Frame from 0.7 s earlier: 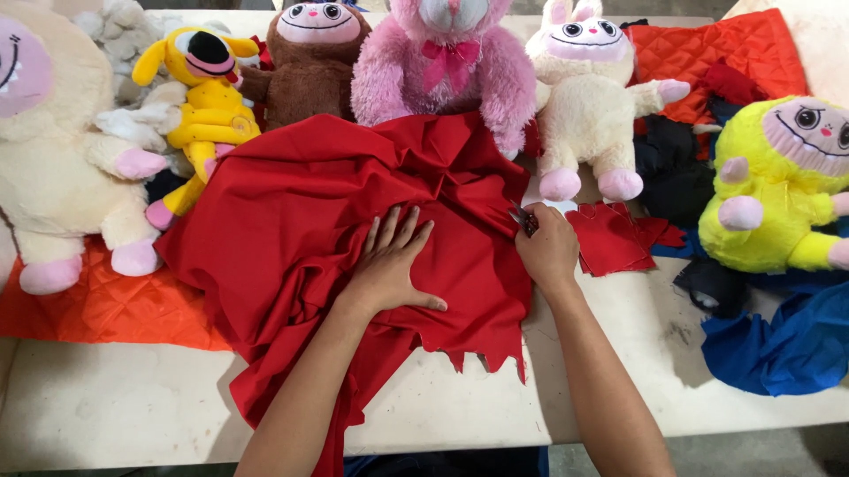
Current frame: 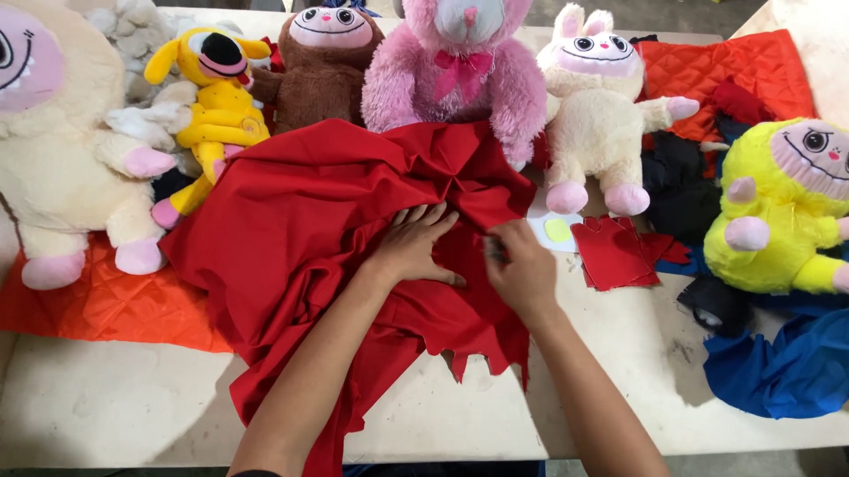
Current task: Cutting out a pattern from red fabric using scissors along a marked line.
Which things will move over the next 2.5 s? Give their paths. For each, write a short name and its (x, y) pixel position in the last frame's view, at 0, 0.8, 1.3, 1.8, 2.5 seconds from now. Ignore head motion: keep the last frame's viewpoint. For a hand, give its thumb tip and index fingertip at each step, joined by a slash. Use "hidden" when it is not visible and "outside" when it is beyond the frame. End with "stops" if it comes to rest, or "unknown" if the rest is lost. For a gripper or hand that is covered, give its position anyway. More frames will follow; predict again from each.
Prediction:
small dark thread snips: (494, 248) (475, 251) (498, 247) (511, 262) (562, 295)
left hand: (464, 287)/(457, 215) (451, 314)/(446, 237) (432, 300)/(426, 237) (460, 311)/(458, 236) (504, 395)/(530, 338)
right hand: (486, 243)/(488, 233) (475, 258)/(486, 218) (502, 250)/(517, 209) (507, 276)/(505, 235) (541, 243)/(554, 216)

